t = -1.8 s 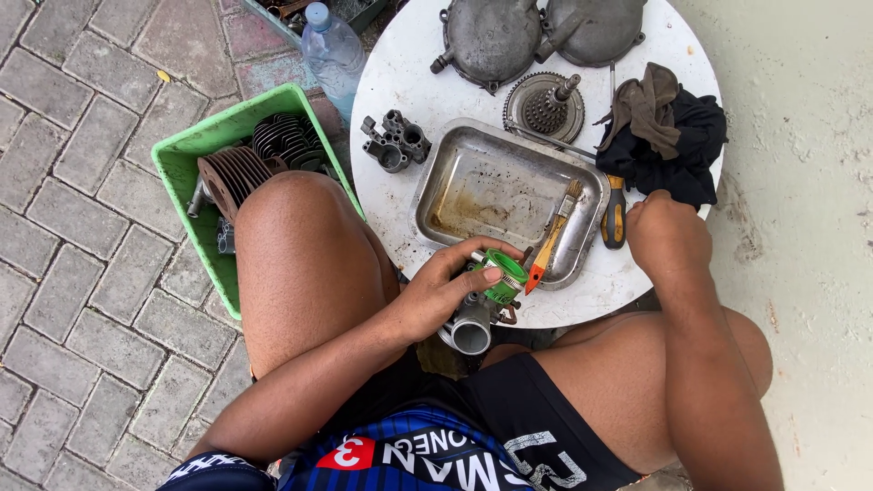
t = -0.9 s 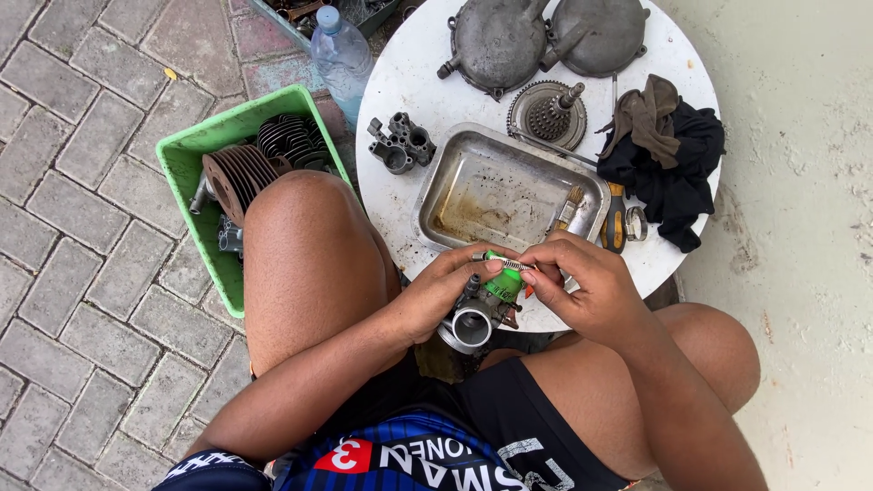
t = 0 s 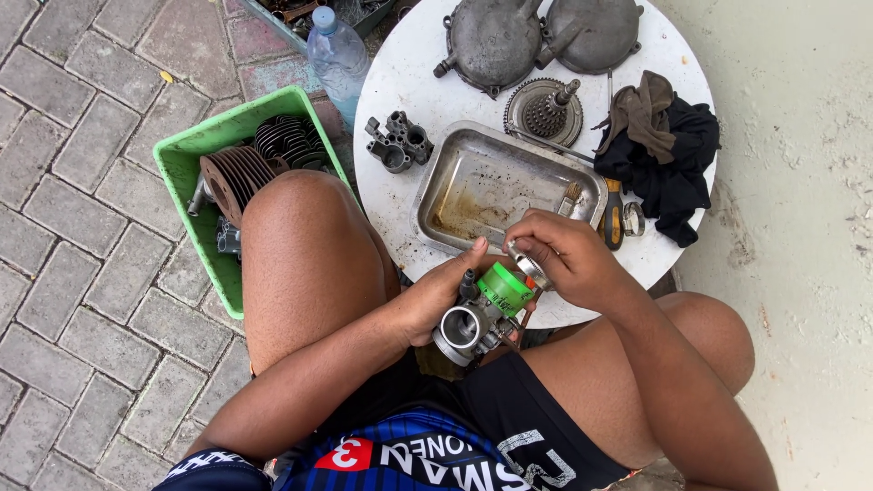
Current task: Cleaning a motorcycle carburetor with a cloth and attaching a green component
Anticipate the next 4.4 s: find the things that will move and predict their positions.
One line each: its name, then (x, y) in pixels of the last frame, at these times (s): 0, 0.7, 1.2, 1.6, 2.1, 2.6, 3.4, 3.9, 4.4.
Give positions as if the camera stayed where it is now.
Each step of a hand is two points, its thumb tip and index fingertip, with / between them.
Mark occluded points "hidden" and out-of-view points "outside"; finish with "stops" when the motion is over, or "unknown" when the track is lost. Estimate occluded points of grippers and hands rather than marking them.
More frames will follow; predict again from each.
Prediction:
metal carburetor with green rubber boot: (480, 316) (473, 288) (478, 292) (476, 292) (477, 298) (479, 296) (484, 290) (484, 292) (480, 285)
steel hose clamp: (531, 269) (491, 259) (499, 252) (495, 263) (495, 276) (499, 262) (500, 256) stops
left hand: (488, 243)/(535, 268) (481, 226)/(504, 249) (487, 230)/(517, 243) (476, 238)/(530, 246) (479, 244)/(533, 252) (479, 243)/(520, 245) (486, 243)/(514, 225) (486, 243)/(509, 217) (484, 240)/(512, 228)
right hand: (517, 234)/(505, 240) (500, 280)/(499, 236) (508, 260)/(501, 239) (567, 256)/(540, 208) (560, 272)/(558, 253) (509, 279)/(522, 269) (509, 261)/(518, 249) (513, 259)/(518, 250) (508, 267)/(515, 247)

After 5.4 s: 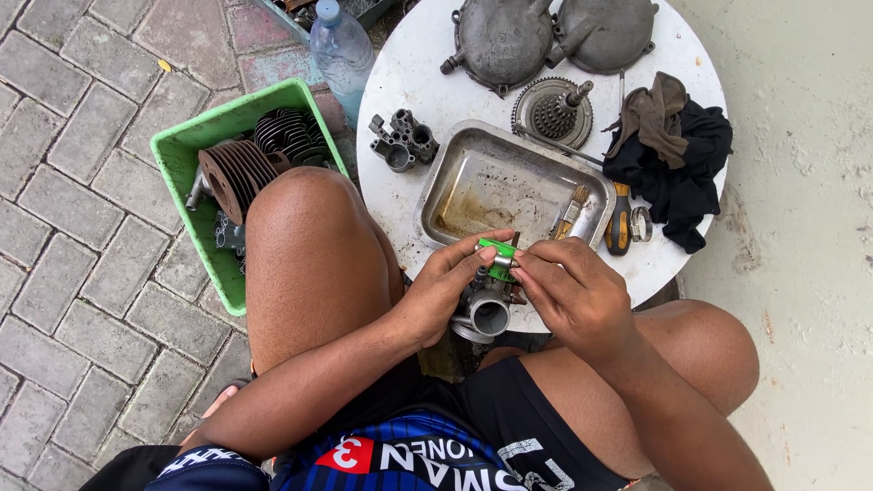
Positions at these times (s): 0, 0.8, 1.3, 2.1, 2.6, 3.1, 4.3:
left hand: (493, 248)/(512, 230) (496, 251)/(515, 232) (489, 257)/(513, 229) (501, 263)/(510, 223) (500, 259)/(522, 234) (510, 240)/(527, 276) (496, 252)/(501, 225)

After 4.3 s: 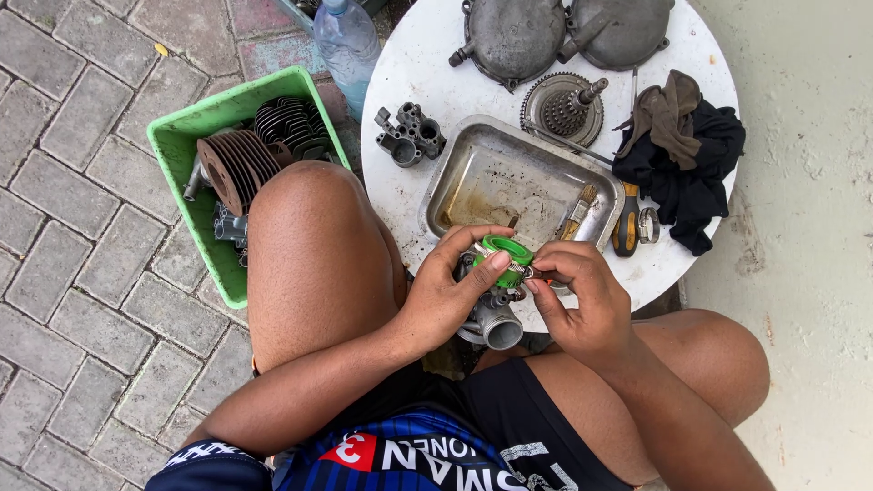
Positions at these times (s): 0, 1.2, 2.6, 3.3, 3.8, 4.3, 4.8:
left hand: (505, 255)/(510, 226) (501, 256)/(513, 205) (500, 268)/(530, 232) (494, 260)/(531, 237) (491, 255)/(525, 234) (494, 262)/(526, 239) (494, 261)/(530, 242)
right hand: (533, 274)/(538, 260) (524, 272)/(528, 255) (556, 276)/(557, 257) (559, 274)/(560, 267) (549, 274)/(551, 260) (557, 278)/(553, 267) (552, 281)/(561, 269)

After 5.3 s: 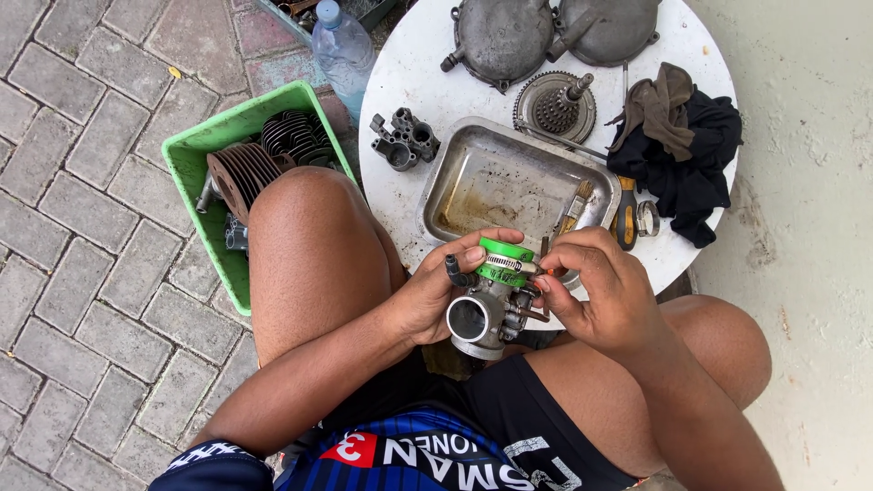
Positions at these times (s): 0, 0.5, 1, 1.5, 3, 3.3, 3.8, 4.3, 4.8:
metal carburetor with green rubber boot: (487, 303) (490, 302) (484, 300) (483, 299) (469, 288) (476, 294) (487, 307) stops
steel hose clamp: (507, 263) (509, 261) (505, 261) (503, 258) (480, 268) (486, 275) (501, 292) (495, 287) (493, 294)
steel hose clamp: (648, 218) (648, 218) (648, 218) (648, 218) (648, 218) (641, 221) (527, 261) (491, 275) (492, 276)
left hand: (483, 255)/(521, 237) (487, 257)/(522, 237) (481, 253)/(518, 236) (480, 256)/(518, 235) (461, 244)/(507, 238) (467, 237)/(521, 242) (489, 251)/(528, 234) (478, 239)/(513, 235) (473, 241)/(493, 236)
right hand: (542, 275)/(545, 259) (543, 268)/(543, 255) (530, 273)/(545, 258) (537, 265)/(535, 258) (648, 242)/(656, 219) (632, 241)/(645, 229) (556, 284)/(550, 262) (523, 287)/(500, 257) (511, 280)/(518, 227)

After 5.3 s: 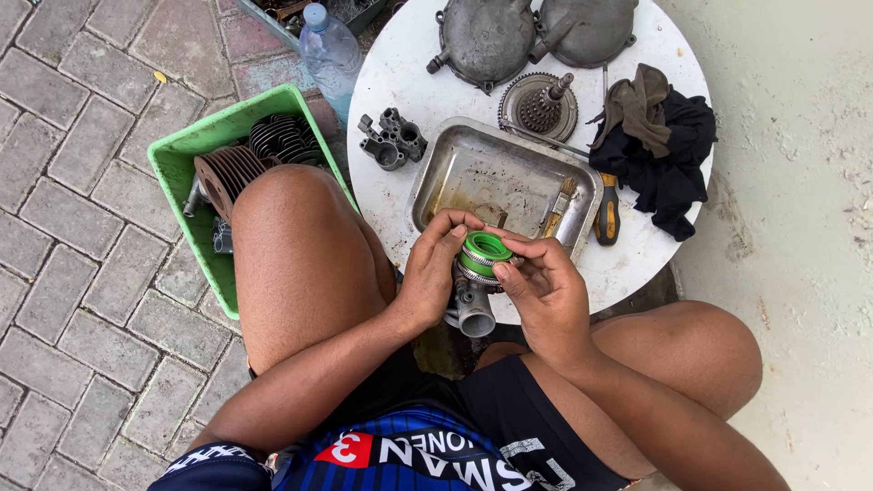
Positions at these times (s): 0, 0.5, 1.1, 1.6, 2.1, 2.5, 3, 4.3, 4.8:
metal carburetor with green rubber boot: (475, 289) (457, 271) (453, 270) (445, 276) (480, 283) (465, 274) (419, 276) (487, 340) (488, 320)
steel hose clamp: (477, 277) (463, 250) (458, 246) (450, 250) (494, 256) (484, 247) (452, 254) (498, 306) (495, 289)
steel hose clamp: (484, 255) (462, 237) (454, 244) (454, 249) (507, 267) (497, 264) (458, 288) (506, 337) (495, 314)
brown and black cloth rags: (655, 142) (655, 142) (655, 142) (655, 142) (637, 130) (660, 149) (743, 262) (558, 335) (547, 299)
left hand: (455, 227)/(478, 226) (445, 219)/(473, 212) (437, 220)/(462, 209) (428, 232)/(460, 212) (443, 220)/(511, 224) (434, 286)/(496, 226) (375, 258)/(501, 227) (499, 412)/(494, 261) (514, 354)/(486, 247)
right hand: (499, 266)/(504, 242) (451, 309)/(493, 222) (448, 300)/(482, 229) (439, 301)/(481, 234) (635, 157)/(667, 116) (719, 149)/(715, 162) (828, 320)/(767, 265) (530, 325)/(526, 288) (510, 377)/(525, 359)

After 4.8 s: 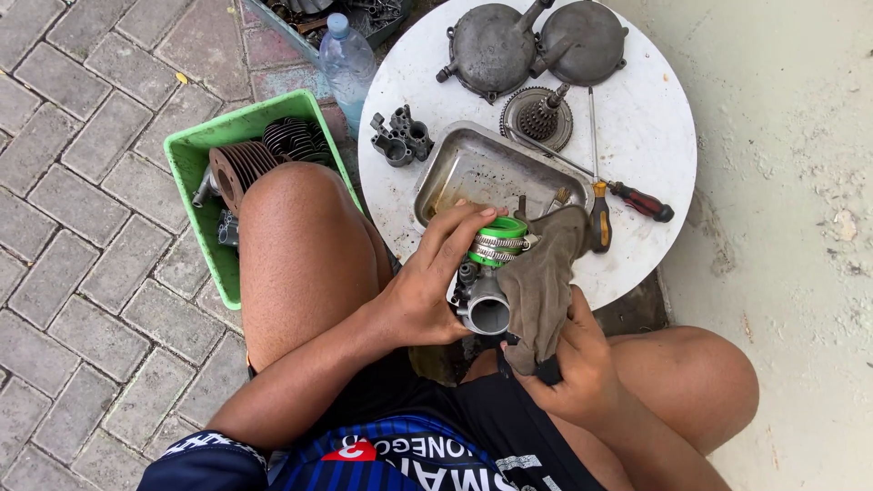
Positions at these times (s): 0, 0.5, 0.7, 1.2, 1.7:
metal carburetor with green rubber boot: (488, 284) (482, 278) (484, 268) (514, 284) (501, 295)
steel hose clamp: (496, 255) (490, 239) (487, 232) (509, 241) (492, 263)
steel hose clamp: (501, 243) (492, 227) (490, 220) (506, 228) (489, 246)
brown and black cloth rags: (542, 289) (537, 288) (531, 287) (573, 325) (625, 300)
left hand: (511, 320)/(490, 213) (500, 302)/(482, 202) (489, 286)/(481, 197) (522, 349)/(467, 196) (504, 344)/(475, 235)
right hand: (507, 346)/(521, 330) (514, 324)/(526, 306) (509, 317)/(545, 254) (556, 302)/(605, 292) (636, 306)/(671, 298)

